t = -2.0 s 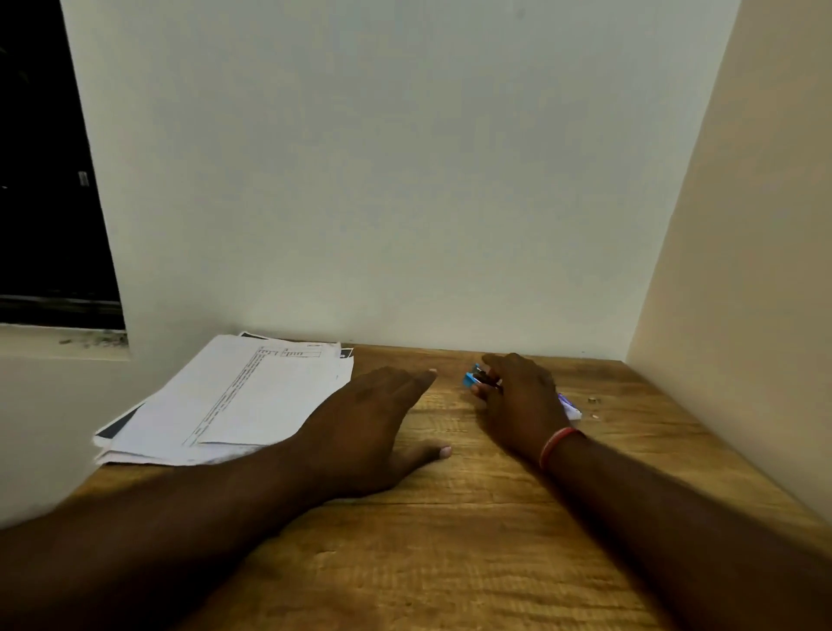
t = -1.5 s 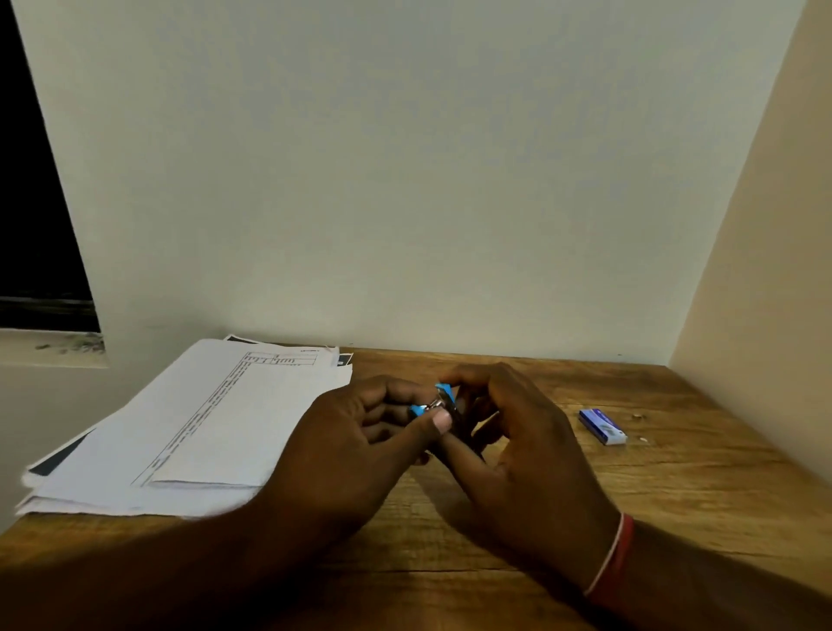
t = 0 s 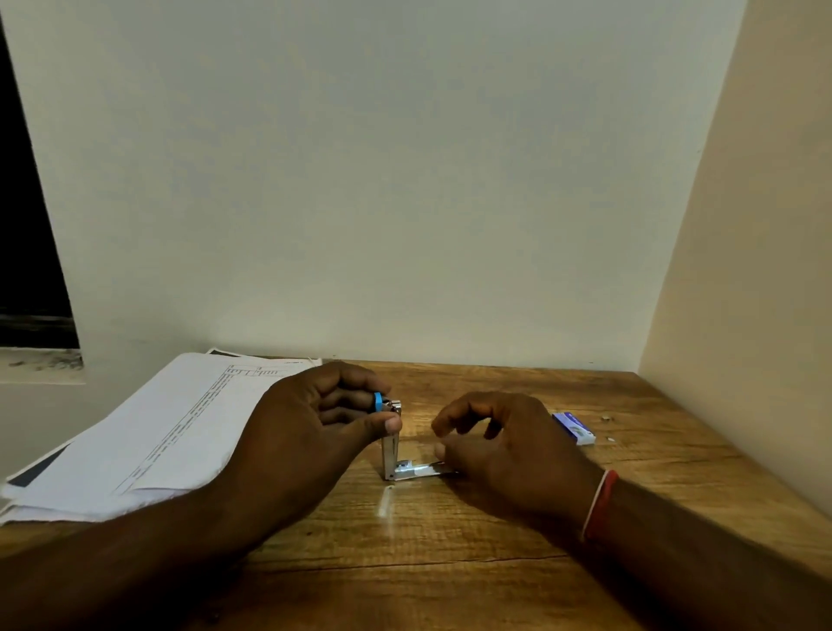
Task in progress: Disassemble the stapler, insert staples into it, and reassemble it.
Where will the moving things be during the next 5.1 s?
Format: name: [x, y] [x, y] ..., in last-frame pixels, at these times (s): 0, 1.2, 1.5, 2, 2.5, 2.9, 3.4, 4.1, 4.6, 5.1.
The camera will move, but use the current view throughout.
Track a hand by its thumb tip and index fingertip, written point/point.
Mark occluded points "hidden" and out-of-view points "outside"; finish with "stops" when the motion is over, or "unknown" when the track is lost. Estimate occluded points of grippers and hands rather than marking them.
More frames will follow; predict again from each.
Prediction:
small metal stapler with blue tips: [397, 453] [414, 465] [417, 467] [428, 465] [423, 474] [418, 476] [419, 473] [410, 472] [415, 471] [405, 483]
left hand: [397, 427]/[383, 391] [426, 432]/[422, 397] [429, 437]/[416, 400] [401, 450]/[381, 421] [419, 487]/[434, 429] [423, 497]/[440, 432] [425, 504]/[403, 480] [418, 502]/[413, 452] [409, 484]/[411, 456] [405, 467]/[410, 457]
right hand: [436, 443]/[438, 434] [422, 425]/[424, 432] [425, 427]/[425, 433] [451, 409]/[444, 412] [453, 411]/[443, 414] [449, 414]/[441, 418] [450, 411]/[441, 414] [447, 416]/[439, 424] [446, 420]/[438, 427] [435, 428]/[432, 421]

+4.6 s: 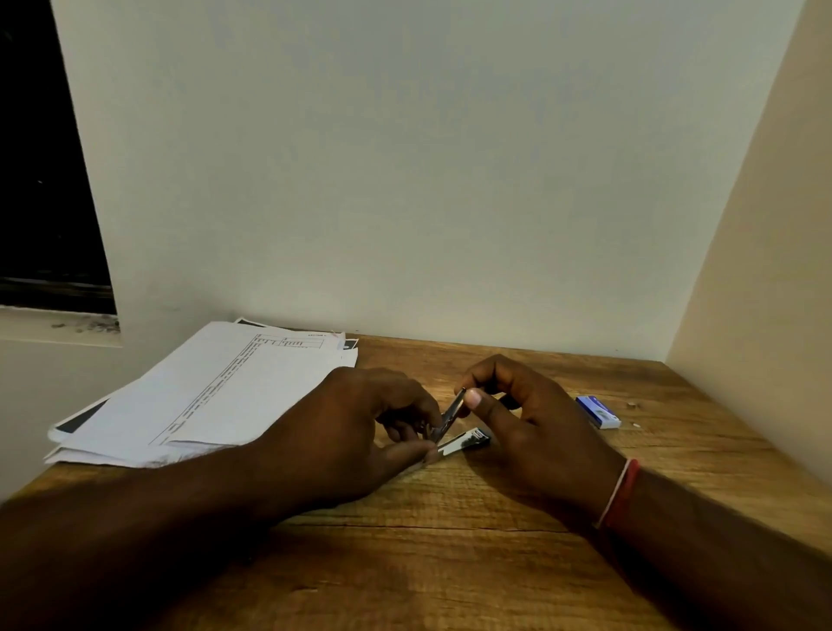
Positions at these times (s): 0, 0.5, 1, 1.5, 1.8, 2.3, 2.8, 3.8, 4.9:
small metal stapler with blue tips: [439, 441] [429, 454] [427, 458] [434, 457] [451, 442] [441, 438] [436, 439] [427, 446] [425, 420]
left hand: [433, 452]/[437, 425] [430, 436]/[436, 426] [426, 437]/[434, 429] [430, 444]/[434, 434] [438, 463]/[434, 437] [438, 459]/[432, 432] [432, 453]/[432, 433] [387, 458]/[390, 447] [392, 413]/[407, 376]
right hand: [471, 393]/[463, 400] [460, 400]/[458, 394] [462, 402]/[459, 400] [473, 399]/[469, 403] [480, 397]/[474, 403] [460, 417]/[457, 420] [442, 422]/[445, 421] [464, 408]/[458, 398] [454, 454]/[448, 441]

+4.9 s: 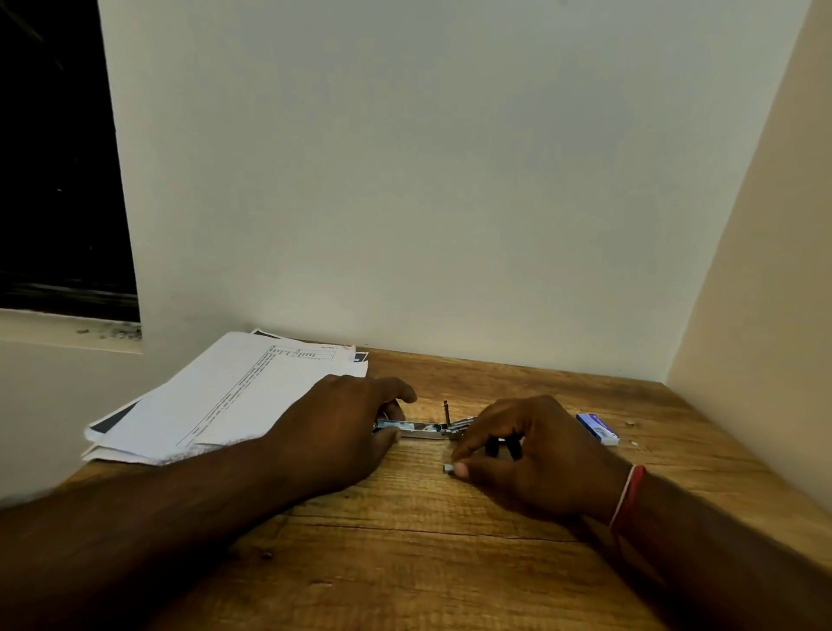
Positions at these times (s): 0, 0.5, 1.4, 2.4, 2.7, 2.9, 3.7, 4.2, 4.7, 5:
small blue staple box: [598, 429] [581, 421] [474, 412] [438, 413] [423, 438] [419, 468] [422, 496] stops
strip of staples: hidden hidden hidden hidden hidden hidden hidden [444, 475] [456, 426] [450, 399]
left hand: [400, 423]/[415, 388] [420, 421]/[426, 370] [437, 399]/[446, 416] [449, 454]/[445, 394] [429, 460]/[433, 429] [428, 491]/[421, 458] [444, 516]/[423, 485] [450, 517]/[436, 466] [450, 430]/[457, 408] [433, 395]/[432, 404]
right hand: [459, 463]/[454, 451] [570, 424]/[590, 426] [459, 428]/[469, 345] [459, 435]/[467, 345] [457, 453]/[452, 376] [455, 479]/[444, 424] [459, 488]/[461, 493] [455, 462]/[455, 475] [464, 421]/[460, 436] [471, 410]/[463, 387]

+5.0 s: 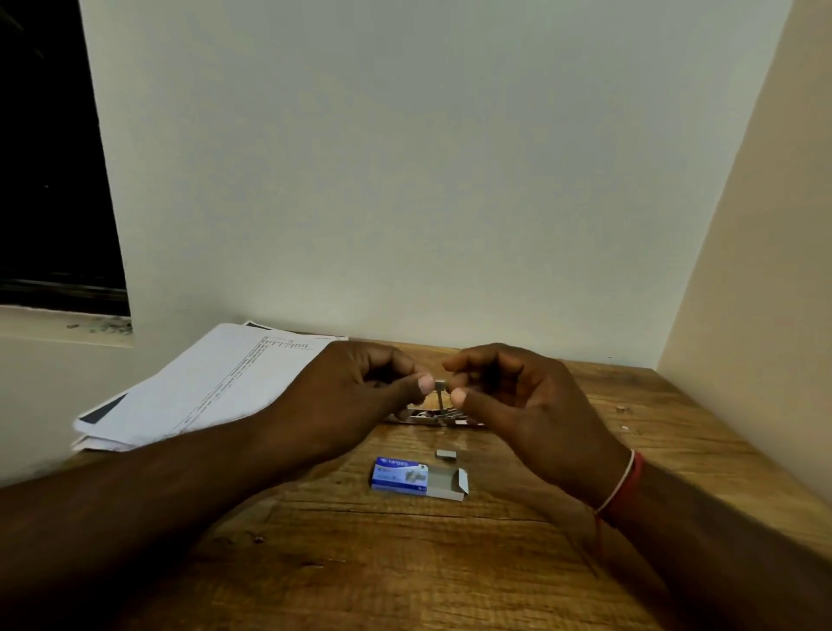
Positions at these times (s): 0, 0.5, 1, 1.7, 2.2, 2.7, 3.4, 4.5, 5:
strip of staples: [441, 385] [442, 394] [471, 401] [468, 407] [465, 408] hidden hidden hidden hidden
left hand: [423, 382]/[422, 390] [425, 382]/[428, 405] [431, 411]/[438, 365] [468, 498]/[456, 369] [467, 502]/[457, 371] [469, 504]/[460, 378] [469, 506]/[460, 381] [472, 490]/[457, 378] [469, 493]/[466, 404]
right hand: [462, 395]/[453, 373] [458, 399]/[444, 382] [481, 399]/[476, 399] [476, 398]/[472, 401] [477, 397]/[466, 395] [474, 419]/[447, 408] [484, 418]/[475, 404] [483, 410]/[475, 401] [472, 418]/[460, 401]

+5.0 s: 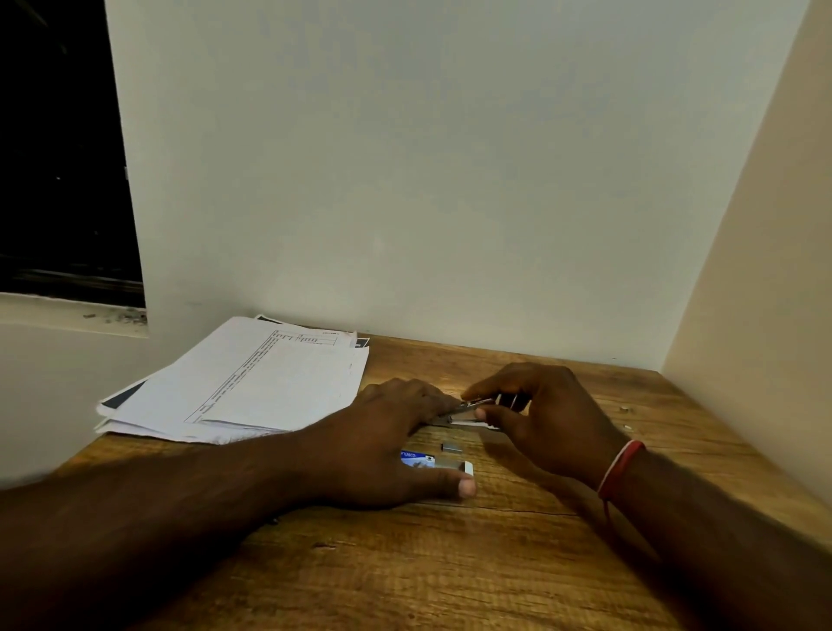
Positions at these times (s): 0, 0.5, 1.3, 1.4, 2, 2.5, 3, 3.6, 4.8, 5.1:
small metal stapler with blue tips: [454, 415] [436, 416] stops
small blue staple box: [426, 462] [426, 462] [420, 468] [419, 464] [420, 461] [419, 455] [431, 455] [438, 452] [565, 418] [593, 410]
short strip of staples: [451, 446] [451, 446] [448, 430] [444, 432] hidden hidden hidden hidden hidden hidden
left hand: [476, 484]/[473, 399] [433, 499]/[445, 425] [418, 480]/[409, 457] [418, 477]/[409, 455] [405, 475]/[395, 451] [415, 467]/[401, 445] [432, 468]/[433, 440] [436, 468]/[441, 413] [407, 418]/[398, 392] [401, 412]/[390, 402]
right hand: [479, 413]/[468, 396] [481, 409]/[474, 385] [454, 429]/[453, 367] [452, 431]/[449, 366] [467, 427]/[454, 423] [455, 439]/[446, 422] [453, 436]/[431, 414] [446, 467]/[448, 443] [479, 427]/[485, 404] [478, 412]/[482, 413]

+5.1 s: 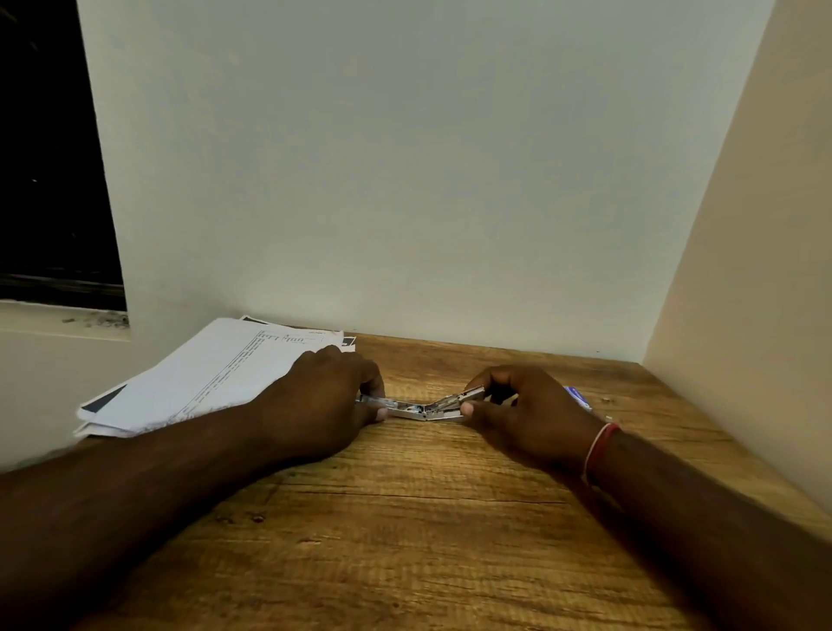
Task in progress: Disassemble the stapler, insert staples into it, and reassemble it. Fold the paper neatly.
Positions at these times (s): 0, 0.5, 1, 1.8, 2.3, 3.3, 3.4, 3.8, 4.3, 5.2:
small metal stapler with blue tips: [424, 410] [423, 404] [423, 397] [422, 402] [425, 392] [459, 418] [467, 418] stops
white sheet of paper: hidden hidden hidden hidden hidden [298, 392] [300, 386] [383, 326] [414, 323] [420, 343]
left hand: [388, 407]/[377, 398] [430, 390]/[411, 387] [424, 404]/[424, 401] [409, 415]/[413, 410] [429, 412]/[423, 396] [306, 376]/[257, 373] [293, 356]/[254, 371] [342, 283]/[340, 307] [368, 295]/[351, 256] [378, 317]/[379, 293]
right hand: [464, 406]/[468, 406] [439, 392]/[431, 392] [442, 399]/[430, 394] [439, 408]/[427, 408] [440, 399]/[431, 393] [443, 428]/[428, 369] [443, 424]/[435, 360] [481, 346]/[483, 338] [487, 342]/[485, 320] [485, 341]/[486, 327]

